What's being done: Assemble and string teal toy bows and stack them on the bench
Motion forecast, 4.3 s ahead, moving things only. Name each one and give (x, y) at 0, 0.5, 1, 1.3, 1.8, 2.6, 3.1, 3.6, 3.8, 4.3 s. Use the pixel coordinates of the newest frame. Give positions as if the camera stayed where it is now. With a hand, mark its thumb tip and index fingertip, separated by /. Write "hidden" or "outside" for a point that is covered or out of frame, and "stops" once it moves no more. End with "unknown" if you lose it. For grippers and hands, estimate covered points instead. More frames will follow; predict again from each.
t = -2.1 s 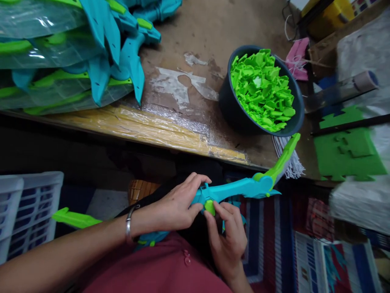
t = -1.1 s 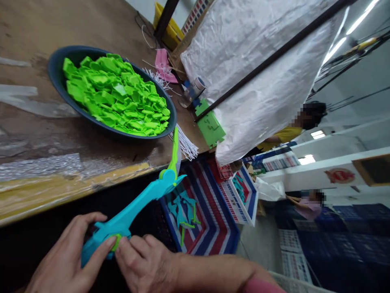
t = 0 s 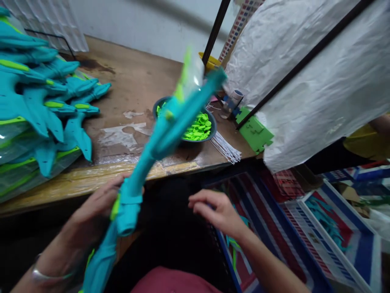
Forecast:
teal toy bow with green tips: (128, 205) (128, 199) (129, 192) (141, 211) (142, 220) (156, 210) (162, 211) (149, 203) (139, 201) (136, 188)
small green plastic cap: hidden hidden (190, 134) (148, 204) (152, 215) hidden hidden (154, 201) (144, 202) (138, 191)
right hand: (195, 205)/(189, 203) (195, 135)/(195, 133) (184, 137)/(184, 132) (151, 214)/(148, 204) (158, 223)/(152, 221) (140, 233)/(164, 215) (148, 223)/(164, 215) (174, 216)/(182, 207) (212, 158)/(210, 155) (217, 144)/(215, 148)

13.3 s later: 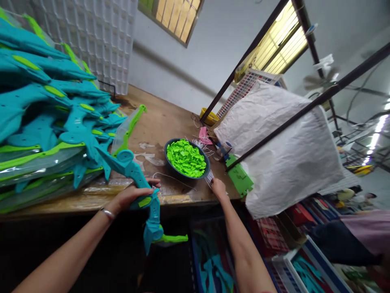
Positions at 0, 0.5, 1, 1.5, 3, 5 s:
teal toy bow with green tips: (146, 195) (154, 249) outside outside outside outside
small green plastic cap: (144, 202) (151, 257) outside outside outside hidden
white bowstring: (177, 181) (167, 212) (183, 228) (244, 271) (194, 253) (189, 282)
left hand: (155, 191)/(160, 182) (159, 240)/(172, 219) outside/(154, 263) outside/(112, 289) (123, 283)/(120, 283) (120, 273)/(116, 274)
right hand: (206, 180)/(209, 178) (175, 206)/(167, 211) (209, 194)/(210, 197) (294, 245)/(294, 241) (196, 253)/(190, 255) (116, 281)/(119, 282)

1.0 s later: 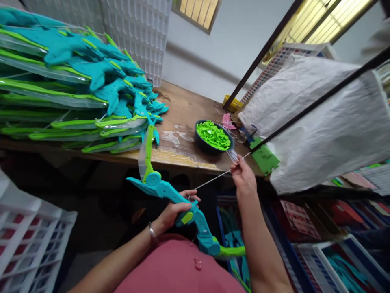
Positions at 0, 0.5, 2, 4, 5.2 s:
teal toy bow with green tips: (188, 212) (171, 211) (170, 207) (194, 217) (203, 203)
small green plastic cap: (187, 217) (171, 213) (180, 204) hidden hidden
white bowstring: (214, 178) (265, 203) (221, 207) (221, 206) (174, 193)
left hand: (191, 206)/(196, 193) (172, 202)/(172, 201) (180, 195)/(177, 196) (176, 191)/(172, 195) (181, 195)/(174, 206)
right hand: (236, 154)/(237, 156) (312, 182)/(313, 178) (222, 207)/(217, 209) (176, 192)/(178, 193) (178, 189)/(177, 195)

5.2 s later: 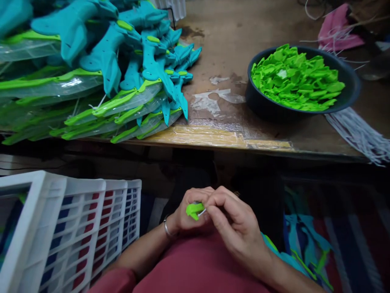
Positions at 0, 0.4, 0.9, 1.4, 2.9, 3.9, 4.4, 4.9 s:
teal toy bow with green tips: (259, 238) (259, 240) (195, 210) (214, 209) (270, 249) (278, 245) (286, 249) (290, 254)
white bowstring: (202, 212) (200, 213) (196, 211) (283, 262) (298, 235) (315, 228) (306, 226) (308, 233)
left hand: (216, 218)/(208, 218) (218, 217)/(209, 218) (218, 216)/(208, 217) (217, 205)/(207, 209) (219, 189)/(221, 198) (225, 187)/(225, 195) (224, 190)/(228, 198) (219, 191)/(221, 201)
right hand: (210, 206)/(208, 218) (208, 208)/(204, 219) (203, 209)/(200, 219) (208, 207)/(198, 204) (232, 203)/(225, 206) (241, 192)/(238, 195) (236, 197)/(230, 198) (234, 203)/(223, 202)

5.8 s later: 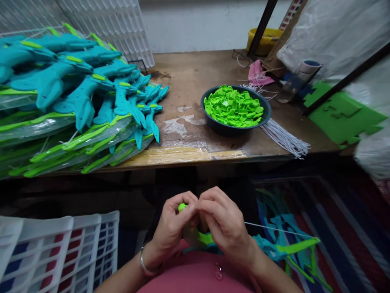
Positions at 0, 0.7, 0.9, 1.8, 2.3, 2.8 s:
teal toy bow with green tips: (247, 244) (240, 237) (237, 237) (236, 237) (235, 240) (235, 241)
white bowstring: (256, 225) (250, 218) (247, 217) (246, 218) (245, 220) (251, 222)
right hand: (203, 208)/(192, 211) (202, 202)/(196, 207) (200, 203)/(195, 206) (206, 204)/(205, 212) (198, 214)/(199, 202) (205, 209)/(203, 216)

